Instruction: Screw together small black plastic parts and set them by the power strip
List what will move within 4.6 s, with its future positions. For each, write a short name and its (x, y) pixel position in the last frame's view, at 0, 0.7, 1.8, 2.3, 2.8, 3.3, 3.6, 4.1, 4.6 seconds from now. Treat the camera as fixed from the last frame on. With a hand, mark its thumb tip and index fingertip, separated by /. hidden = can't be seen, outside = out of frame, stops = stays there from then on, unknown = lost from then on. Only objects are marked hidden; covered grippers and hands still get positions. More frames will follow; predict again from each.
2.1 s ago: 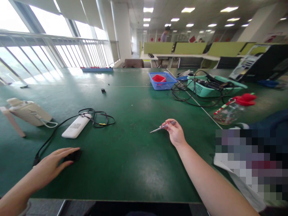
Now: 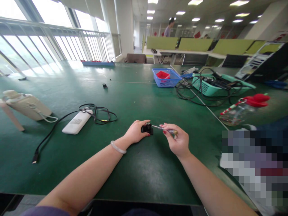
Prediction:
small silver screwdriver: (165, 129) (161, 128) (165, 132) (166, 127) (157, 135) (160, 130) (172, 123) (168, 123) (177, 122)
small black plastic assembly: (147, 128) (147, 130) (147, 130) (147, 131) (147, 130) (147, 130) (148, 129) (148, 130) (153, 134)
left hand: (149, 134)/(150, 121) (149, 135)/(151, 120) (149, 136)/(151, 121) (149, 137)/(151, 120) (150, 135)/(152, 120) (150, 135)/(153, 120) (148, 126)/(150, 117) (145, 125)/(145, 123) (157, 138)/(159, 133)
right hand: (164, 131)/(163, 130) (159, 128)/(159, 128) (163, 133)/(163, 130) (164, 129)/(164, 127) (154, 136)/(153, 135) (158, 130)/(157, 130) (175, 123)/(175, 122) (170, 122)/(170, 121) (183, 119)/(184, 119)

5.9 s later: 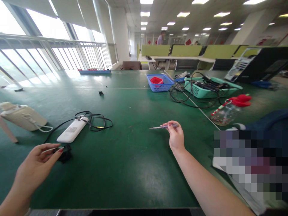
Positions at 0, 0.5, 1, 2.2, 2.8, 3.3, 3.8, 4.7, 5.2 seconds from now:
small silver screwdriver: (164, 127) (163, 127) (163, 127) (162, 128) (162, 128) (162, 128) (159, 130) (153, 142) (155, 134)
small black plastic assembly: (64, 154) (64, 153) (64, 154) hidden (64, 157) (68, 158) (115, 140) (144, 132) (144, 132)
left hand: (62, 150)/(57, 145) (63, 155)/(61, 151) (68, 155)/(65, 151) unknown
right hand: (169, 123)/(169, 123) (168, 123)/(168, 123) (168, 123)/(168, 123) (167, 123)/(168, 123) (167, 124)/(167, 123) (166, 124)/(167, 123) (162, 126)/(163, 125) (151, 143)/(147, 142) (155, 136)/(153, 136)

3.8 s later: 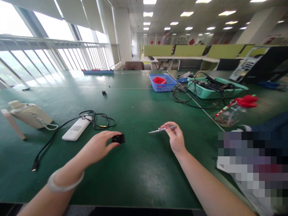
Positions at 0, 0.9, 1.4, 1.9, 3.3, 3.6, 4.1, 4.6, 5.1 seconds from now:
small silver screwdriver: (162, 130) (156, 142) (158, 134) (163, 129) (162, 132) (160, 132) (160, 130) (155, 135) (162, 130)
small black plastic assembly: (118, 139) (146, 132) (147, 132) stops
left hand: (118, 143)/(120, 134) (148, 136)/(150, 128) (148, 136)/(150, 127) (149, 136)/(150, 124) (149, 139)/(150, 130) stops
right hand: (166, 126)/(166, 125) (154, 143)/(150, 142) (158, 136)/(156, 135) (162, 129)/(162, 129) (160, 132)/(159, 131) (159, 132)/(158, 128) (161, 130)/(160, 125) (154, 136)/(152, 133) (162, 130)/(163, 125)

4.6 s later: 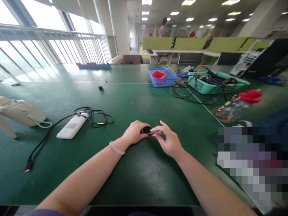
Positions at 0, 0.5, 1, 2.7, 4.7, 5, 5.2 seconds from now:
small silver screwdriver: (155, 133) (163, 127) (166, 125) (176, 122) (171, 124) stops
small black plastic assembly: (146, 130) (147, 131) (147, 128) (113, 145) hidden hidden hidden
left hand: (149, 136)/(150, 127) (150, 137)/(151, 126) (148, 128)/(150, 120) (117, 147)/(120, 142) unknown
right hand: (154, 134)/(152, 131) (162, 128)/(164, 122) (167, 125)/(169, 119) (182, 118)/(184, 116) (176, 119)/(177, 117) stops

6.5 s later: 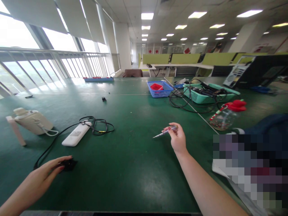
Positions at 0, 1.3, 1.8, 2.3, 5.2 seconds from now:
small black plastic assembly: (68, 164) (69, 165) (73, 164) (75, 164) (146, 135)
left hand: (63, 167)/(69, 157) (62, 165)/(68, 156) (70, 168)/(79, 156) (75, 166)/(78, 157) unknown

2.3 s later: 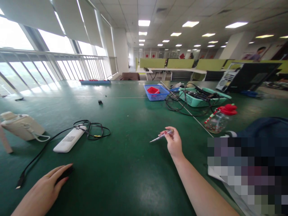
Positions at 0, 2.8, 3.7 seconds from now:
small black plastic assembly: (67, 173) (143, 140) (145, 140)
right hand: (165, 131)/(166, 129) (161, 133)/(163, 128) (148, 151)/(141, 152)

